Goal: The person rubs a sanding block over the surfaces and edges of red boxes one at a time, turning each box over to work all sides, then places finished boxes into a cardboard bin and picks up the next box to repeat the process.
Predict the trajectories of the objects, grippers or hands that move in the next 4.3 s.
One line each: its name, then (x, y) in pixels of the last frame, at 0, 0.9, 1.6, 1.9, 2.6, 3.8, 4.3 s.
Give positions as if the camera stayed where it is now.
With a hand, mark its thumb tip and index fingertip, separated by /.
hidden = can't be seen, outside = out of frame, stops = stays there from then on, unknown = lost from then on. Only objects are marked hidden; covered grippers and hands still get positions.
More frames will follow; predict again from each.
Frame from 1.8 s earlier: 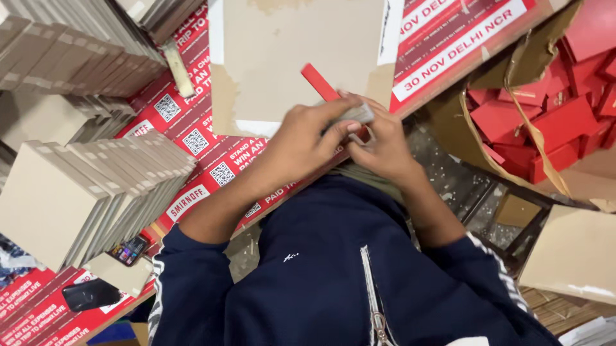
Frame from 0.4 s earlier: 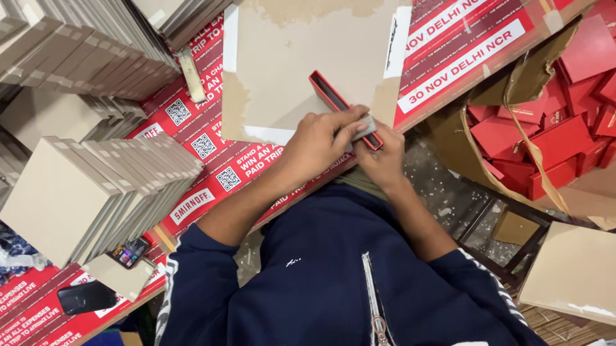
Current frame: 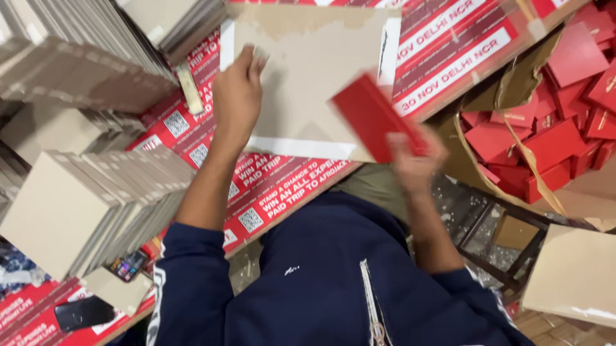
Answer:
grey sanding block: (258, 58) (277, 84) (276, 73) (316, 65) (333, 140) (334, 101) (342, 94)
flat red box: (377, 117) hidden (563, 101) stops
flat red box: hidden hidden (367, 87) (359, 101) (344, 99) (335, 50) (328, 56)
left hand: (261, 61)/(257, 51) (275, 83)/(264, 75) (274, 81)/(269, 67) (336, 74)/(342, 58) (330, 153)/(341, 136) (335, 110)/(340, 88) (347, 102)/(348, 79)

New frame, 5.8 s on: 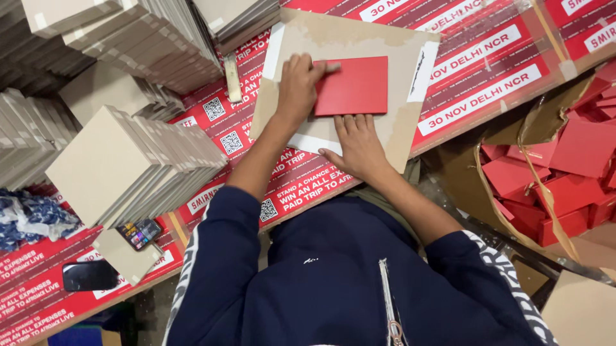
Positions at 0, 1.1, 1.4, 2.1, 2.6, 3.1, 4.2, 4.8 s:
grey sanding block: (322, 67) (369, 66) (363, 110) (366, 83) (319, 96) (296, 81) (337, 42) (343, 76)
flat red box: (350, 86) (347, 85) (344, 87) (346, 89) (347, 88) (367, 67) (372, 92) (370, 95)
left hand: (316, 77)/(324, 68) (385, 73)/(391, 63) (372, 124)/(383, 114) (369, 105)/(380, 99) (321, 115)/(333, 107) (296, 96)/(302, 79) (345, 61)/(353, 22) (346, 64)/(355, 56)
right hand: (321, 152)/(340, 113) (321, 159)/(334, 117) (322, 163)/(329, 130) (324, 160)/(339, 124) (328, 162)/(339, 118) (354, 141)/(374, 99) (376, 116)/(381, 111) (375, 120)/(376, 111)

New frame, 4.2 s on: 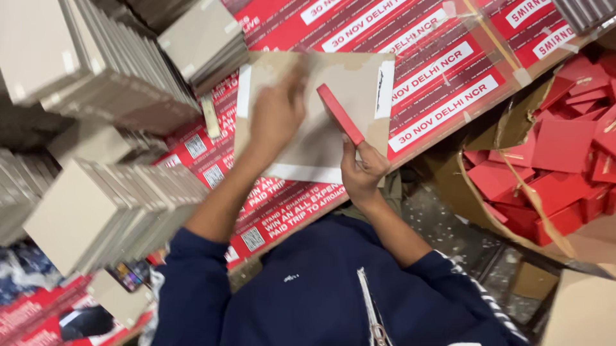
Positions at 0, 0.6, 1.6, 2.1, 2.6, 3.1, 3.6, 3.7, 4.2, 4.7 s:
grey sanding block: (299, 75) (310, 104) (336, 121) (305, 103) (361, 158) (334, 121) (321, 124) (332, 140) (354, 152) (266, 93)
flat red box: (340, 116) (342, 117) (332, 116) (333, 125) (335, 135) (337, 142) (340, 126) (351, 126) (339, 138) (334, 138)
left hand: (309, 91)/(311, 56) (311, 93)/(320, 84) (321, 118)/(330, 104) (309, 98)/(322, 99) (353, 167)/(362, 149) (328, 140)/(336, 118) (322, 135)/(325, 110) (334, 148)/(337, 123) (353, 156)/(356, 137) (276, 104)/(274, 89)
right hand: (347, 138)/(350, 132) (350, 140)/(350, 132) (340, 136)/(342, 126) (330, 149)/(339, 118) (341, 157)/(347, 133) (336, 151)/(341, 133) (342, 152)/(352, 127) (350, 165)/(358, 139) (353, 161)/(356, 144) (338, 153)/(343, 139)

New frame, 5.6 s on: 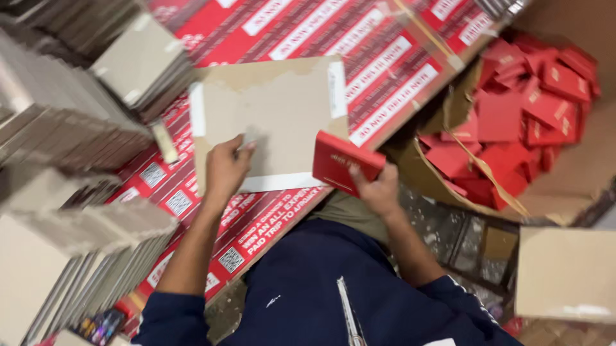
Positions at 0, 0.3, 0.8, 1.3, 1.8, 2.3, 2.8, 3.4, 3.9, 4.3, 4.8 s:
grey sanding block: (244, 149) (258, 146) (254, 149) (261, 141) (262, 139) (258, 127) (261, 115) (279, 127) (256, 128) (269, 112) (285, 93)
flat red box: (346, 164) (515, 124) hidden hidden hidden hidden hidden hidden hidden hidden hidden
flat red box: hidden hidden hidden outside outside (316, 140) (292, 136) (294, 136) (294, 135) (291, 133) (307, 103)
left hand: (256, 144)/(246, 135) (261, 147)/(251, 138) (258, 145)/(245, 133) (268, 143)/(255, 134) (267, 140)/(256, 133) (258, 133)/(252, 120) (259, 125)/(263, 112) (275, 132)/(280, 126) (261, 143)/(251, 124) (324, 113)/(316, 106) (282, 105)/(285, 92)
right hand: (351, 168)/(354, 157) (541, 134)/(534, 118) (315, 110)/(320, 98) outside outside (339, 144)/(349, 138) (312, 143)/(321, 139) (302, 121)/(305, 114) (306, 124)/(306, 116) (311, 125)/(305, 117) (318, 106)/(321, 95)

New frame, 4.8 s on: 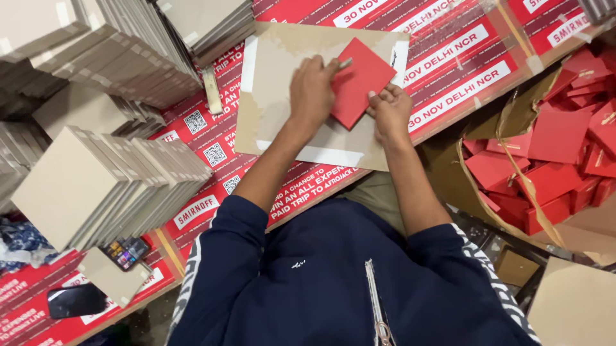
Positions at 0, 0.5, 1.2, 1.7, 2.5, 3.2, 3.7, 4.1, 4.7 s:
grey sanding block: (339, 67) (336, 136) (324, 113) (341, 53) (289, 95) (318, 102) (319, 93) (344, 123) (319, 121)
flat red box: (357, 83) (354, 76) (379, 55) (344, 98) (344, 93) (342, 91) (333, 98) (315, 103) (319, 100)
left hand: (333, 79)/(339, 66) (350, 129)/(362, 112) (318, 131)/(324, 108) (337, 55)/(350, 48) (281, 109)/(289, 92) (317, 110)/(319, 96) (313, 111)/(316, 91) (359, 125)/(366, 114) (323, 139)/(334, 124)
right hand: (369, 88)/(374, 77) (371, 87)/(378, 75) (392, 75)/(404, 60) (355, 161)/(347, 132) (341, 156)/(339, 126) (334, 154)/(337, 125) (325, 169)/(325, 135) (319, 173)/(317, 149) (333, 169)/(326, 141)

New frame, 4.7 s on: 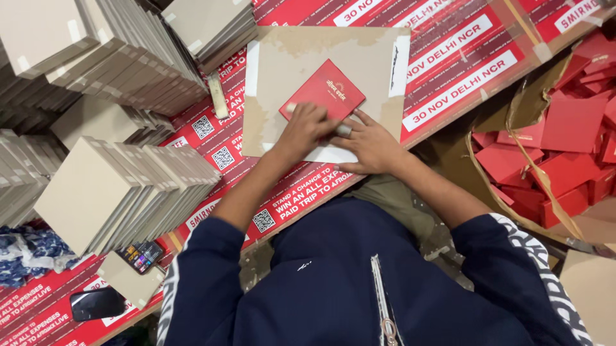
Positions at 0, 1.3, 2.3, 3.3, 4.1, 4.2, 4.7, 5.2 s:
grey sanding block: (322, 120) (325, 142) (323, 61) (317, 91) (298, 47) (303, 61) (336, 95) (307, 63)
flat red box: (322, 99) (341, 108) (331, 81) (352, 81) (345, 94) (336, 95) (330, 97) (336, 94)
left hand: (328, 137)/(338, 123) (340, 159)/(350, 149) (321, 96)/(323, 56) (321, 101)/(315, 74) (313, 72)/(300, 37) (307, 72)/(302, 48) (331, 117)/(343, 83) (313, 92)/(314, 53)
right hand: (339, 167)/(331, 140) (395, 86)/(365, 103) (340, 105)/(350, 110) (372, 86)/(372, 79) (337, 109)/(340, 100) (334, 114)/(338, 105) (339, 119)/(341, 104) (334, 114)/(339, 109)

